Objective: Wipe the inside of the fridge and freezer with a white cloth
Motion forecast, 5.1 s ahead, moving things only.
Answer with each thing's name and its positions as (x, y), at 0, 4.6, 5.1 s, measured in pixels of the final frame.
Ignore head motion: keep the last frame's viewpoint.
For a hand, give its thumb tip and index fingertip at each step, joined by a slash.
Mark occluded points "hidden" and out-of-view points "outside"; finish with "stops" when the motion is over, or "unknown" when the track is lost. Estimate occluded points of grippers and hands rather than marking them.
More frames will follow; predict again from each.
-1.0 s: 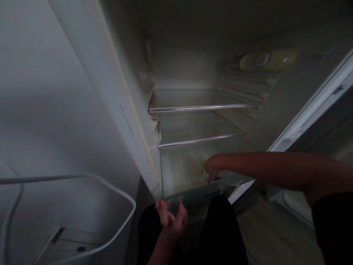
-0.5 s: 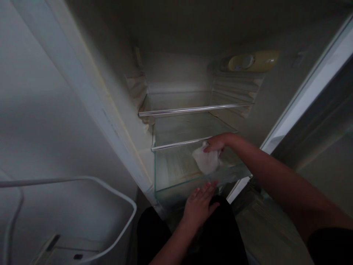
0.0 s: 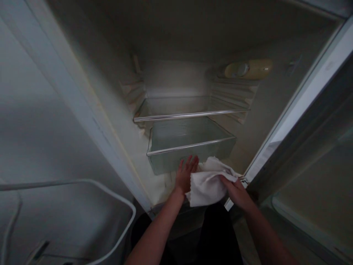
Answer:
white cloth: (210, 184) (173, 192) (220, 178)
left hand: (197, 173)/(200, 163) (167, 200)/(165, 201) (152, 190)/(136, 193)
right hand: (219, 175)/(214, 173) (159, 194)/(159, 183) (215, 171)/(219, 164)

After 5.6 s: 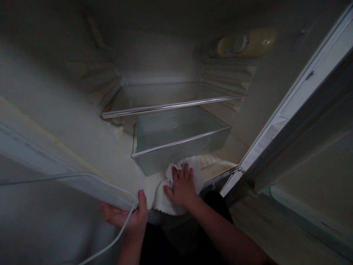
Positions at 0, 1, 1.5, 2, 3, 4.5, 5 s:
white cloth: (176, 187) (77, 143) (42, 68) (160, 193) (228, 138) (224, 160) (224, 159)
left hand: (144, 192)/(107, 199) (135, 210)/(121, 196) (143, 194)/(124, 195) (146, 195)/(130, 198) unknown
right hand: (165, 186)/(176, 168) (72, 171)/(62, 126) outside (157, 209)/(152, 191) (225, 145)/(228, 135) (222, 170)/(222, 161) (221, 170)/(221, 160)

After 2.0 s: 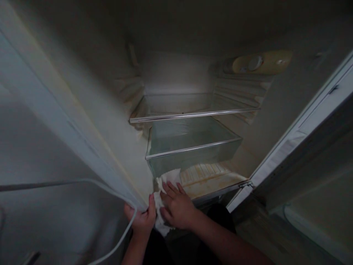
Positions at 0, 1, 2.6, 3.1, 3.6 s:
white cloth: (167, 197) (239, 149) (234, 172) stops
right hand: (164, 213)/(160, 194) (235, 156)/(239, 146) (232, 182)/(231, 173) (230, 182)/(231, 171) (230, 185)/(232, 173)

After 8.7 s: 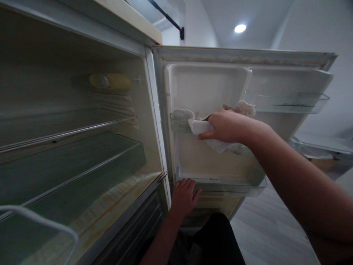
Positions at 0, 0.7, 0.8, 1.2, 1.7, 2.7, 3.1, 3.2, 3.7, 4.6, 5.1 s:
white cloth: (212, 129) (202, 129) (209, 129) (216, 127) (200, 133) (203, 126) (184, 123) (182, 121) (184, 124) (255, 78) (186, 100)
fridge door with clear shelves: (234, 124) (231, 123) (230, 123) (231, 124) (231, 124) (229, 124) (230, 124) (232, 124) (235, 126) (226, 124) (232, 126)
left hand: (199, 190)/(196, 187) (200, 188)/(197, 185) (200, 188)/(197, 185) (201, 187)/(198, 184) (201, 188)/(197, 185) (200, 188)/(196, 186) (199, 188)/(196, 186) (199, 189)/(196, 187) (199, 191)/(195, 189) (203, 183)/(200, 181) (200, 189)/(196, 187)
right hand: (200, 138)/(208, 131) (177, 135)/(181, 128) (186, 134)/(187, 129) (201, 133)/(205, 128) (187, 134)/(185, 111) (216, 128)/(208, 113) (181, 124)/(178, 118) (173, 125)/(172, 121) (190, 125)/(184, 119) (221, 93)/(217, 84) (188, 110)/(182, 93)

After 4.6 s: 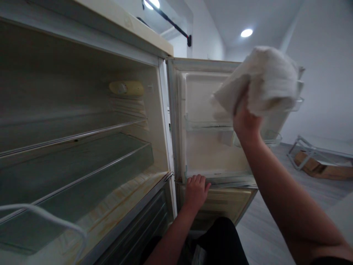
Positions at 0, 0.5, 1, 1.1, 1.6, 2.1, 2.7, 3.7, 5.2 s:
white cloth: (259, 82) (193, 104) (214, 109) (212, 109) (190, 115) (212, 118) (272, 74) (296, 87) (260, 93)
fridge door with clear shelves: (232, 126) (238, 129) (243, 130) (243, 130) (238, 129) (238, 130) (238, 131) (231, 131) (227, 131)
left hand: (208, 184)/(205, 182) (205, 189)/(201, 187) (202, 192)/(199, 189) (203, 192)/(199, 189) (204, 191)/(200, 189) (203, 191)/(199, 188) (200, 192)/(197, 190) stops
right hand: (226, 97)/(222, 89) (195, 112)/(189, 97) (220, 101)/(218, 98) (214, 105)/(214, 102) (189, 114)/(186, 108) (213, 120)/(216, 120) (268, 77)/(256, 67) (300, 99)/(294, 97) (258, 100)/(260, 97)

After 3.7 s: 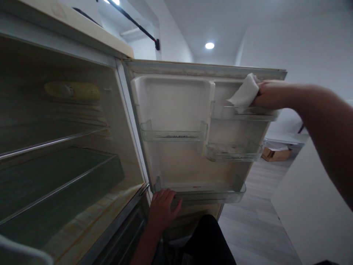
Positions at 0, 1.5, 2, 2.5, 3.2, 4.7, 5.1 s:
white cloth: (245, 94) (221, 99) (220, 98) (219, 97) (229, 119) (259, 108) (245, 107)
fridge door with clear shelves: (203, 133) (199, 134) (198, 132) (198, 132) (199, 133) (197, 129) (196, 129)
left hand: (179, 199)/(176, 197) (178, 199)/(175, 198) (179, 198)/(175, 197) (181, 195)/(177, 196) (181, 196)/(177, 195) (184, 192)/(179, 191) (184, 192)/(179, 191)
right hand: (249, 104)/(245, 102) (220, 106)/(221, 103) unknown

